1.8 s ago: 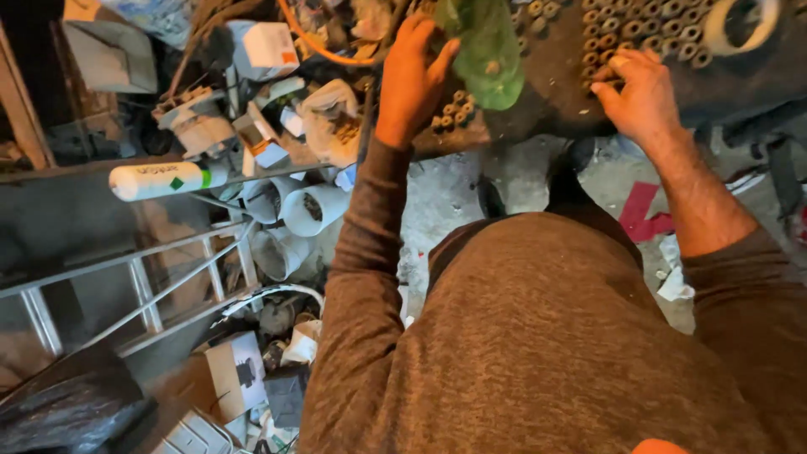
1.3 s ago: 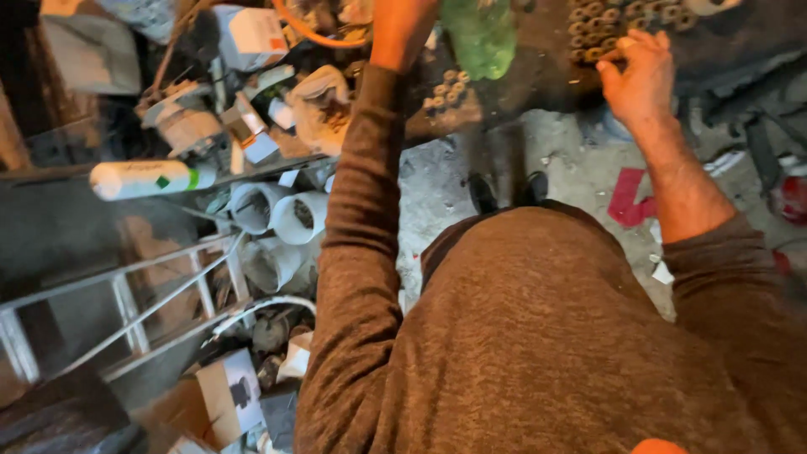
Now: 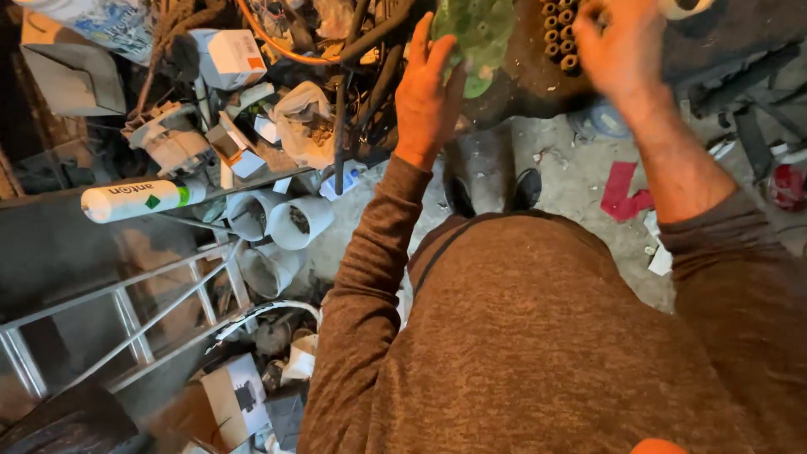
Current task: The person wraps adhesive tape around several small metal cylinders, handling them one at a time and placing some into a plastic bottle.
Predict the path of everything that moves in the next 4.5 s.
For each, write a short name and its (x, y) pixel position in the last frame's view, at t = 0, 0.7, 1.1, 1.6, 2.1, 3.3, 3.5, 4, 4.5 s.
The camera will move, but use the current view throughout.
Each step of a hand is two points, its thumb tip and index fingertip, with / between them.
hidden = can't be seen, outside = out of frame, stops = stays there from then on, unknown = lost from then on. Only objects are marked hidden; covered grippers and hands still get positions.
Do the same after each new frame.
green plastic bottle: (477, 40) (482, 35) (492, 33) (505, 45) (515, 33) (483, 69) (474, 70) (490, 49) (503, 31)
small metal cylinder: (569, 63) (569, 63) (569, 63) (561, 73) (602, 44) hidden hidden hidden (558, 65)
left hand: (465, 67)/(453, 42) (473, 64)/(459, 35) (485, 61)/(475, 33) (492, 62)/(477, 43) (494, 79)/(493, 50) (491, 131)/(496, 116) (498, 129)/(507, 112) (515, 116)/(521, 96) (490, 85)/(483, 65)
right hand: (572, 42)/(590, 23) (589, 15)/(597, 5) (539, 6)/outside (559, 88)/(566, 78) (621, 48)/(609, 36) (512, 101)/(504, 95) (513, 88)/(507, 82) (527, 74)/(527, 70) (556, 71)/(555, 61)

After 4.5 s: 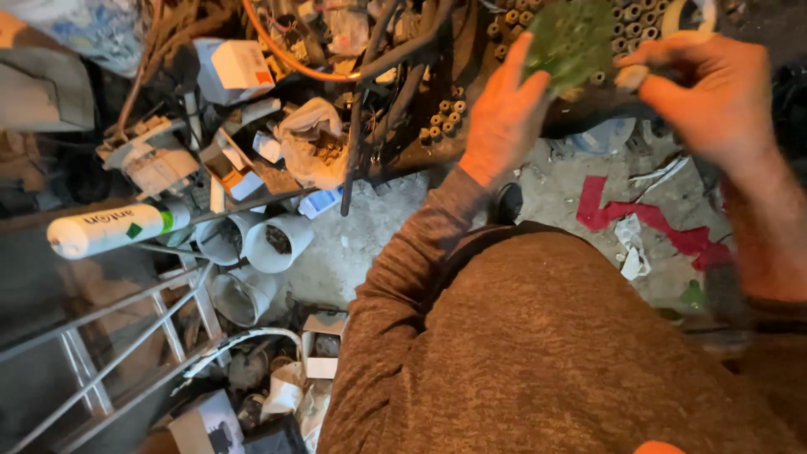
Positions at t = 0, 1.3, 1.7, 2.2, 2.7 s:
green plastic bottle: (570, 40) (628, 33) (642, 33) (647, 40) (657, 22)
small metal cylinder: (630, 77) (636, 92) (651, 94) (656, 99) (665, 93)
left hand: (548, 95)/(546, 74) (619, 108)/(638, 77) (619, 114)/(640, 80) (621, 119)/(645, 85) (630, 111)/(656, 76)
right hand: (631, 83)/(631, 73) (629, 93)/(647, 88) (645, 102)/(656, 101) (624, 96)/(641, 92) (666, 87)/(656, 83)

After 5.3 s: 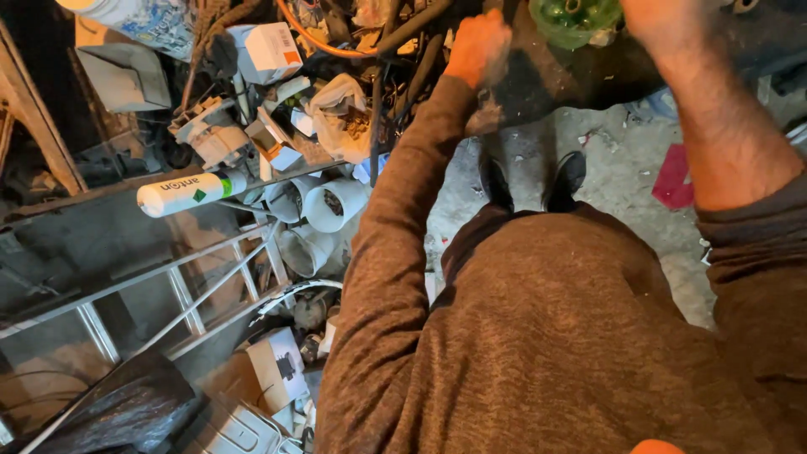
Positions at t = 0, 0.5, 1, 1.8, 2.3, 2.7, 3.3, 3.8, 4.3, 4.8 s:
green plastic bottle: (574, 18) (574, 18) (575, 1) outside (591, 3) (581, 6) (545, 21) (563, 11) (551, 17) outside
left hand: (500, 43)/(496, 42) (488, 33)/(483, 32) (568, 51)/(564, 15) (559, 57)/(566, 19) (563, 70)/(575, 34) (552, 68)/(555, 40) (509, 86)/(514, 60) (524, 76)/(527, 48) (514, 75)/(524, 45) (529, 55)/(534, 31)

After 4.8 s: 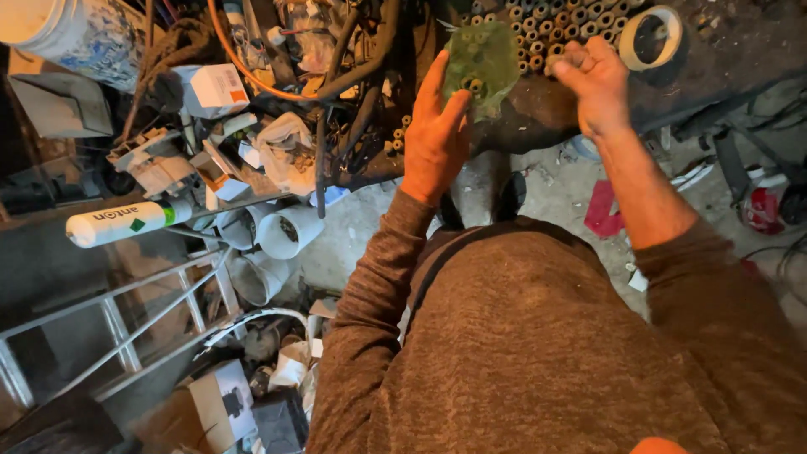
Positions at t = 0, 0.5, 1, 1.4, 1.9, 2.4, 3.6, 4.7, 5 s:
green plastic bottle: (482, 63) (499, 75) (489, 84) (480, 109) (489, 74) (487, 69) (488, 60) (494, 59) (481, 88)
small metal cylinder: (555, 63) (555, 74) (527, 79) (549, 88) (516, 69) (523, 75) (520, 70) (515, 73) (488, 70)
small metal cylinder: (574, 58) (575, 67) (553, 69) (565, 71) (539, 61) (542, 70) (545, 62) (530, 68) (506, 50)
left hand: (464, 114)/(466, 95) (479, 119)/(481, 108) (474, 126)/(477, 118) (472, 156)/(465, 139) (521, 87)/(506, 34) (533, 93)/(520, 48) (522, 86)/(514, 44) (522, 89)/(504, 60) (499, 79)/(485, 60)
right hand: (552, 74)/(563, 60) (596, 70)/(580, 72) (539, 83)/(558, 51) (562, 89)/(566, 68) (564, 57)/(546, 52) (544, 69)/(532, 59) (561, 63)/(555, 56) (535, 80)/(539, 60) (512, 65)/(517, 55)

